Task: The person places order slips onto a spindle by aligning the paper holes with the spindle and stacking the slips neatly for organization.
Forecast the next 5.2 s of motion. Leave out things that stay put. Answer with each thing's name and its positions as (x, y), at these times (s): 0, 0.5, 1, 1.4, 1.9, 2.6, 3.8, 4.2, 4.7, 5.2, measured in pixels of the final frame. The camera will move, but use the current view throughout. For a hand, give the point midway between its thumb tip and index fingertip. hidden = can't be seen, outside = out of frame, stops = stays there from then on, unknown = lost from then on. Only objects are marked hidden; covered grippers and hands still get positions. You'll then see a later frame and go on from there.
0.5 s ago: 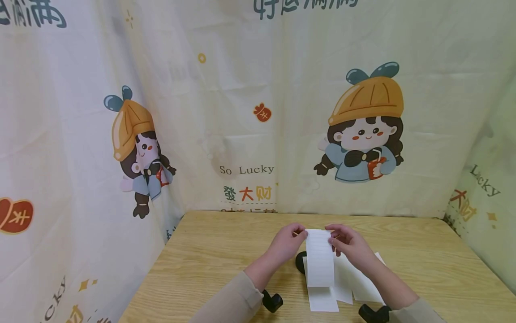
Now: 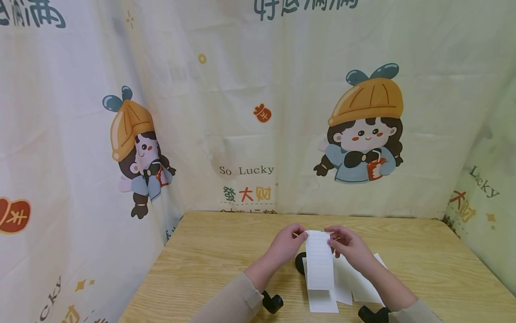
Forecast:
white lined order slip: (319, 259) (321, 260) (320, 264) (320, 267) (321, 273) (321, 279) (322, 286) stops
left hand: (310, 237) (309, 238) (308, 242) (308, 245) (307, 250) (306, 258) (304, 266) stops
right hand: (328, 238) (328, 239) (327, 242) (326, 246) (325, 250) (325, 259) (325, 265) (324, 266) (325, 265) (339, 267)

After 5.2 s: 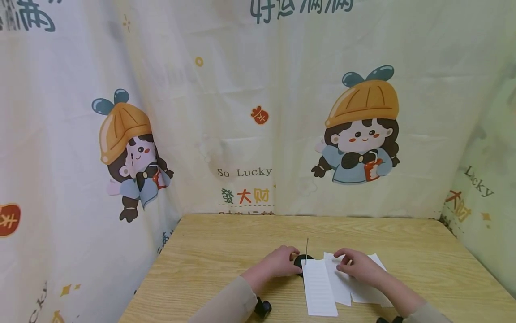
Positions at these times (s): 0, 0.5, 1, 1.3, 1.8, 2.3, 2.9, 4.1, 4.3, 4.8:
white lined order slip: (377, 261) (377, 261) (377, 261) (377, 261) (386, 293) (381, 292) (381, 292) (362, 298) (357, 298) (351, 301)
right hand: (337, 267) (364, 264) (378, 262) (377, 262) (375, 264) (377, 264) (383, 258) (371, 247) (364, 245) (354, 245)

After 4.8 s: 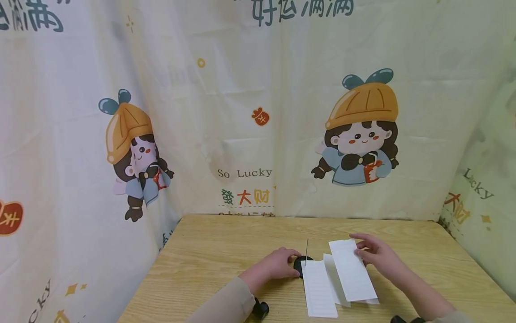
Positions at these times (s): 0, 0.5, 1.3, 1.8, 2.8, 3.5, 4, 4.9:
white lined order slip: (352, 270) (344, 269) (335, 265) (330, 264) (323, 262) stops
left hand: (301, 270) (300, 268) (301, 252) (304, 243) (310, 240) stops
right hand: (354, 246) (346, 245) (339, 240) (335, 239) (329, 239) stops

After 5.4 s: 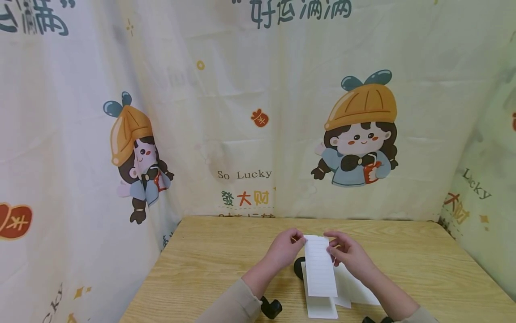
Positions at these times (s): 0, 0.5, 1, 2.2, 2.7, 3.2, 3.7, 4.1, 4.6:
white lined order slip: (320, 266) (320, 270) (318, 276) (320, 288) (320, 290) stops
left hand: (306, 243) (305, 249) (305, 254) (303, 266) (302, 269) stops
right hand: (326, 244) (325, 248) (324, 255) (323, 267) (323, 271) (323, 273) (323, 274) (326, 274) (341, 273)

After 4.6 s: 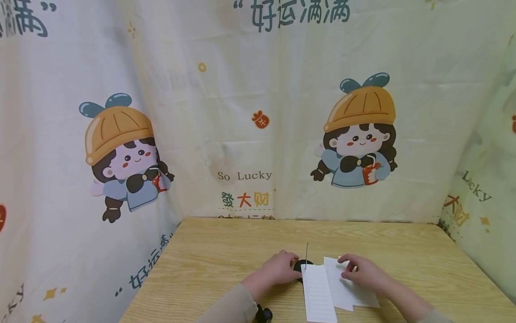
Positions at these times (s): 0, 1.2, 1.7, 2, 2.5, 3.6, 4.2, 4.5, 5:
white lined order slip: (363, 295) (363, 295) (365, 277) (364, 279) (366, 281) (363, 269) (366, 264) (367, 261) (365, 266)
right hand: (342, 274) (364, 263) (364, 264) (364, 265) (365, 267) (366, 258) (369, 254) (370, 250) (366, 251)

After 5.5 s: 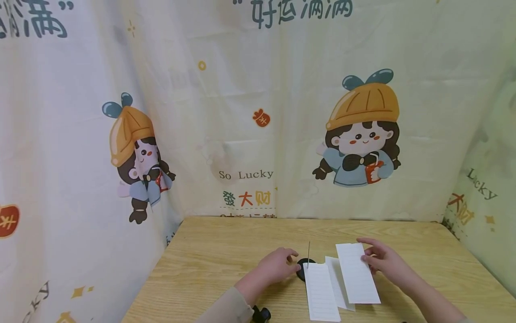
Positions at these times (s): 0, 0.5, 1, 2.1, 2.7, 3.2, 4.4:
white lined order slip: (357, 273) (349, 268) (340, 264) (328, 267) stops
left hand: (301, 265) (304, 255) (305, 246) (313, 245) stops
right hand: (360, 251) (352, 245) (344, 241) (330, 242) (329, 243) stops

